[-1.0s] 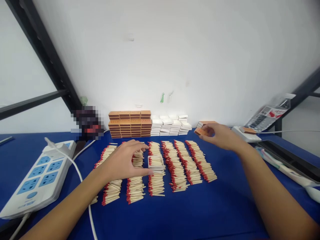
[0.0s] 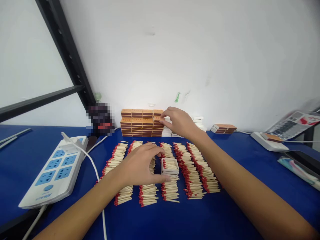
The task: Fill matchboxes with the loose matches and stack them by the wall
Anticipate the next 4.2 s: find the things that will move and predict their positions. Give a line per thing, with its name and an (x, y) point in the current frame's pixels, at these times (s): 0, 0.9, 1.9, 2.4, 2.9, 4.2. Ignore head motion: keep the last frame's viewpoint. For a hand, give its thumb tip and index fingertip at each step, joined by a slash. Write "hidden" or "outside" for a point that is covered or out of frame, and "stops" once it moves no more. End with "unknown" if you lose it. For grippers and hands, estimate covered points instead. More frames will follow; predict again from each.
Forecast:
white matchbox tray: (170, 165) (171, 163) (206, 149) (219, 144) (219, 143) (221, 149)
left hand: (173, 181)/(166, 157) (171, 175)/(170, 158) (171, 173)/(167, 163) stops
right hand: (163, 120)/(162, 120) (171, 175)/(167, 161) unknown

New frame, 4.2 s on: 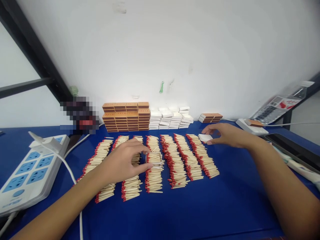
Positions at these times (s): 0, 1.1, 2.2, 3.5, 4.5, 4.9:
white matchbox tray: (206, 138) (215, 132) (212, 128) stops
white matchbox tray: (154, 159) (154, 159) (158, 157) (212, 146) (214, 149) (214, 149)
left hand: (152, 166)/(151, 156) (152, 164)/(150, 155) (157, 165)/(158, 152) (154, 160)/(155, 152) stops
right hand: (206, 142)/(203, 135) (205, 143)/(201, 134) (163, 166)/(156, 149) (214, 152)/(208, 145) (199, 146)/(202, 147) (198, 144)/(201, 144)

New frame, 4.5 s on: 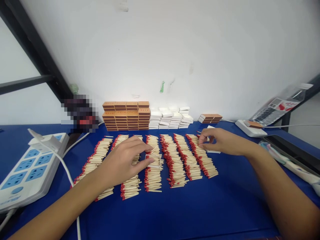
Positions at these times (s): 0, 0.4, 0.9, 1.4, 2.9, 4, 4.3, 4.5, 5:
white matchbox tray: (214, 149) (214, 149) (212, 147) (213, 145) (208, 141) (208, 140) (215, 130) (226, 124) hidden
left hand: (153, 159)/(154, 153) (153, 159)/(155, 153) (153, 159)/(154, 155) (153, 159)/(154, 156) (152, 158)/(152, 156) (152, 158)/(152, 156) (151, 157)/(152, 156) (150, 157)/(150, 156) (149, 160)/(146, 155)
right hand: (199, 147)/(202, 148) (198, 144)/(201, 144) (211, 153)/(208, 147) (215, 150)/(208, 144) (211, 146)/(206, 135) (209, 145)/(206, 138) (216, 136)/(217, 129) (222, 129)/(222, 122) unknown

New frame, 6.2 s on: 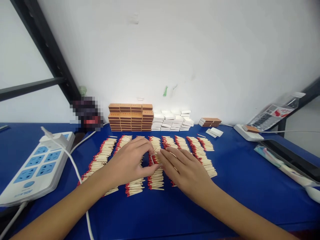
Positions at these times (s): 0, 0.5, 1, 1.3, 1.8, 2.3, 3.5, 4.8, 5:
white matchbox tray: (157, 159) (216, 150) (213, 151) (211, 148) (211, 149) (212, 148) (221, 149) (217, 130) (219, 131)
left hand: (159, 165)/(153, 158) (159, 162)/(155, 147) (157, 158)/(154, 146) (155, 156)/(155, 147) (155, 155)/(155, 149) (155, 155)/(154, 149) (155, 156)/(154, 152) stops
right hand: (166, 164)/(157, 157) (220, 151)/(214, 149) (214, 153)/(209, 148) (213, 149)/(208, 142) (215, 153)/(206, 144) (213, 153)/(208, 144) (223, 153)/(218, 144) (217, 129)/(217, 129) (214, 131)/(215, 126)

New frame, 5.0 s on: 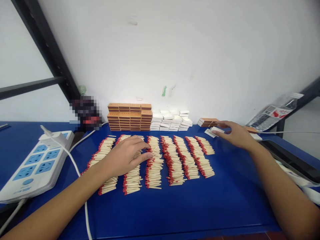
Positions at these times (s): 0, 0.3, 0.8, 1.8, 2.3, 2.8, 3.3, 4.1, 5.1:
white matchbox tray: (210, 133) (209, 133) (200, 123) (194, 122) (193, 122) (191, 129) stops
white matchbox tray: (215, 133) (214, 133) (202, 122) (195, 120) (195, 121) (193, 121) (188, 120) stops
white matchbox tray: (217, 131) (216, 131) (202, 119) (196, 118) (196, 119) (194, 120) (195, 124) (197, 129) (191, 127)
right hand: (212, 131)/(214, 126) (207, 133)/(209, 127) (195, 125)/(195, 118) (191, 124)/(195, 117) (189, 125)/(194, 118) (190, 125)/(196, 119) (195, 122)/(194, 121) (197, 133)/(200, 130) (199, 120)/(217, 117)

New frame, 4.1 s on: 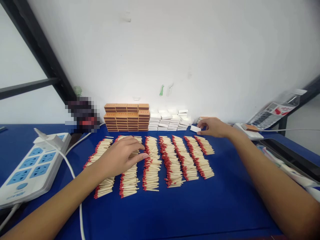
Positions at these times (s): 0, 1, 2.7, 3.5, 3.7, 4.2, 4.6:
orange matchbox sleeve: hidden (205, 119) hidden (228, 156) (175, 146) (150, 149) (148, 144)
white matchbox tray with matches: hidden hidden hidden (220, 155) (168, 145) (144, 149) (140, 145)
orange matchbox: hidden (214, 119) hidden (245, 163) (242, 164) stops
small stack of orange matchboxes: hidden (207, 123) (220, 138) stops
left hand: (147, 155)/(145, 152) (148, 155)/(145, 153) (148, 158)/(145, 154) (146, 156)/(145, 152) (150, 159)/(148, 144) (149, 156)/(148, 145) (148, 152)/(145, 140)
right hand: (197, 132)/(199, 129) (199, 120)/(217, 116) unknown

